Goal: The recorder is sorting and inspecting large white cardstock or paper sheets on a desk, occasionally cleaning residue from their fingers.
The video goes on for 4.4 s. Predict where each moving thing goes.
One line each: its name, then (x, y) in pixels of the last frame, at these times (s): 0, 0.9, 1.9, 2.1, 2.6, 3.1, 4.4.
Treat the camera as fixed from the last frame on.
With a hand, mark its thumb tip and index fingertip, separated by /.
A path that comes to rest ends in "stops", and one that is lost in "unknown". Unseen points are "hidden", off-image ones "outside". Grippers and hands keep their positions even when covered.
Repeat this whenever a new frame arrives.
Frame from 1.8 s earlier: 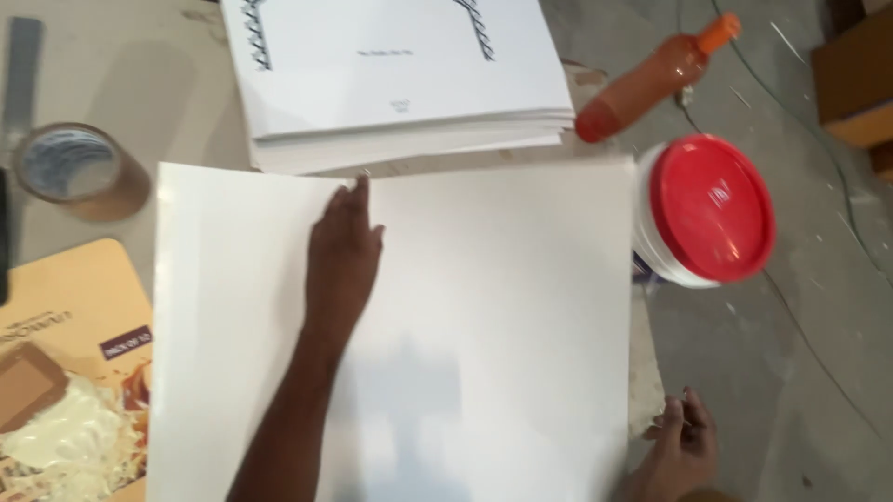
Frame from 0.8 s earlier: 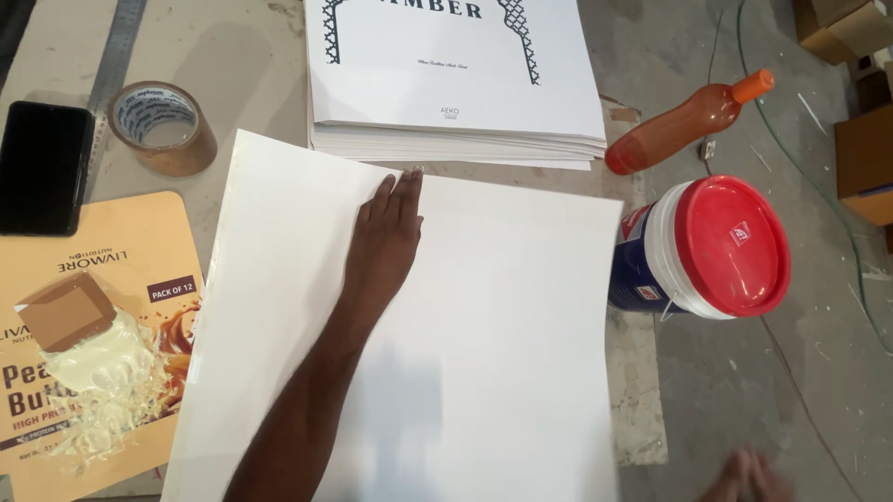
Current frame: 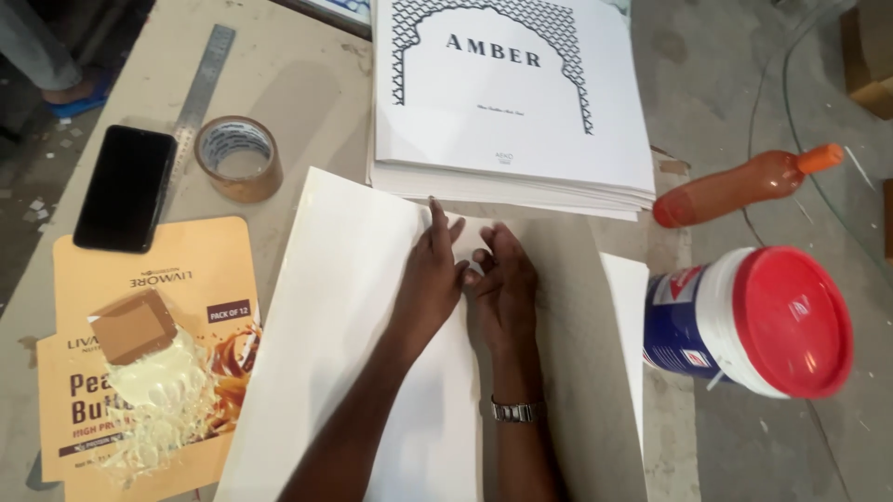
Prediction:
left hand: (460, 261)/(435, 198) (464, 241)/(427, 195) (457, 253)/(426, 208) stops
right hand: (499, 242)/(489, 227) (475, 247)/(463, 245) (487, 263)/(467, 218) (490, 258)/(480, 209) (535, 259)/(489, 201) (544, 251)/(492, 198) (534, 250)/(481, 205)

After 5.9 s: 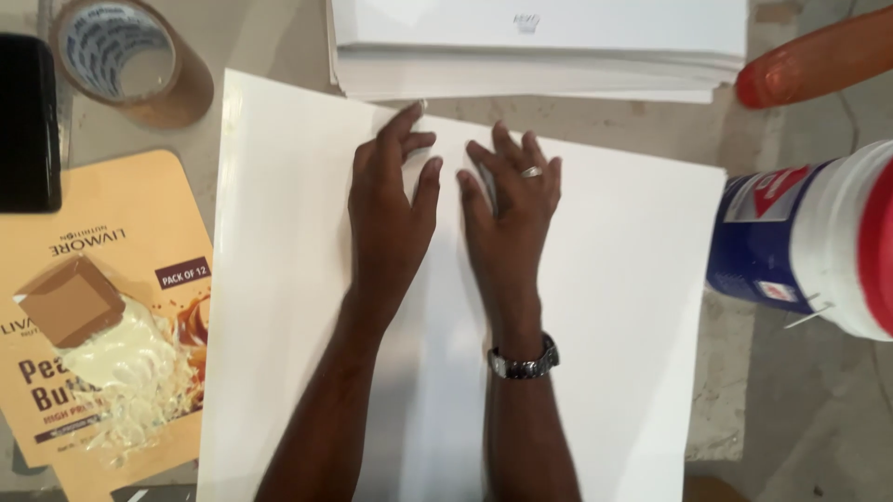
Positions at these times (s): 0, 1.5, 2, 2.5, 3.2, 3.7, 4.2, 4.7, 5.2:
left hand: (434, 162)/(414, 106) (434, 163)/(426, 124) stops
right hand: (461, 176)/(469, 147) (437, 169)/(440, 158) stops

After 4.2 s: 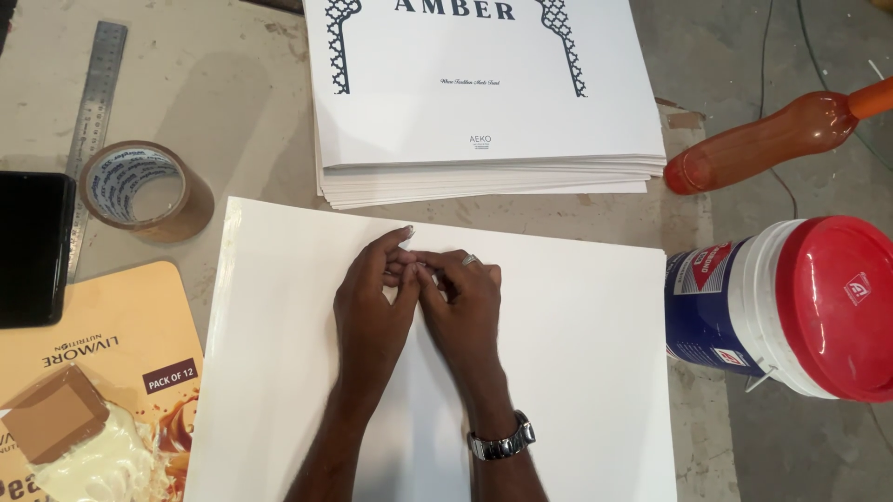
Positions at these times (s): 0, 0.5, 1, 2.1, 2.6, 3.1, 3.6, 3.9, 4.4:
left hand: (413, 266)/(407, 233) (416, 266)/(409, 233) (415, 268)/(407, 234) (414, 275)/(408, 248) (380, 277)/(390, 262) (381, 268)/(388, 255) (383, 265)/(393, 257) (399, 267)/(392, 255) (395, 265)/(386, 245)

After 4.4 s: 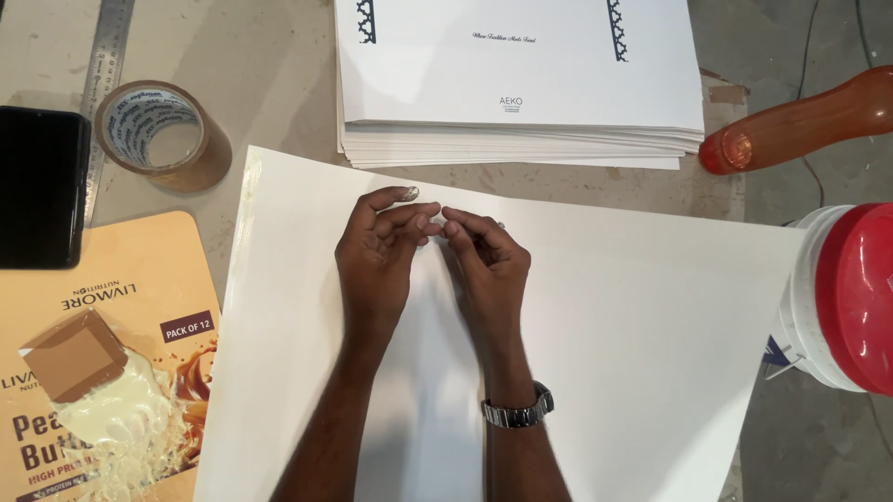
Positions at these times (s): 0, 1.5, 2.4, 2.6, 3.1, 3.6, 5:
left hand: (420, 218)/(412, 198) (440, 232)/(408, 183) (444, 232)/(407, 181) (446, 233)/(408, 181) (448, 235)/(409, 182) (447, 235)/(410, 183) (435, 228)/(410, 186)
right hand: (451, 228)/(447, 212) (452, 240)/(450, 234) (457, 239)/(486, 241) (456, 238)/(485, 244) (459, 236)/(487, 242) (459, 238)/(490, 242) (457, 230)/(476, 240)

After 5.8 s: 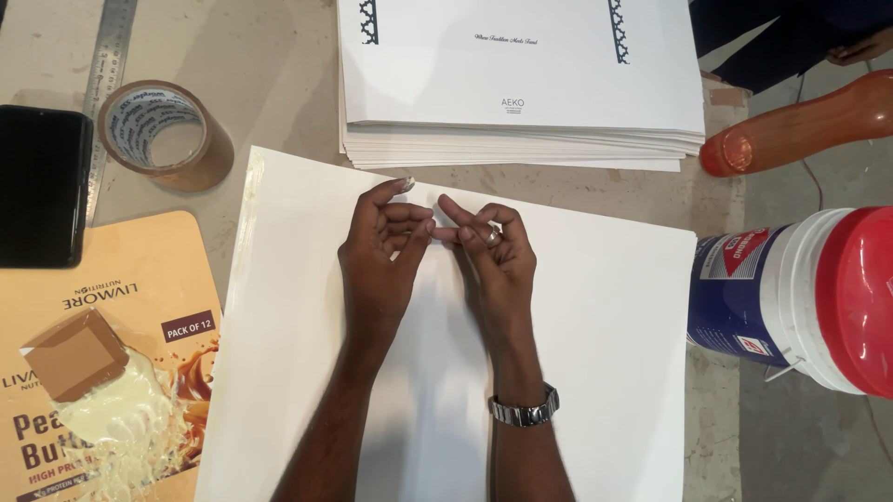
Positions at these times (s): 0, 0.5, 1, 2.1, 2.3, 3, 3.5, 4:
left hand: (427, 223)/(407, 186) (447, 239)/(428, 183) (434, 233)/(435, 188) (444, 245)/(430, 202) (442, 243)/(430, 201) (443, 244)/(431, 200) (446, 244)/(432, 202) (439, 238)/(427, 195)
right hand: (467, 230)/(475, 219) (470, 239)/(482, 199) (463, 264)/(460, 208) (464, 238)/(444, 208) (461, 237)/(443, 205) (455, 237)/(443, 203) (454, 236)/(443, 201) (460, 232)/(452, 199)

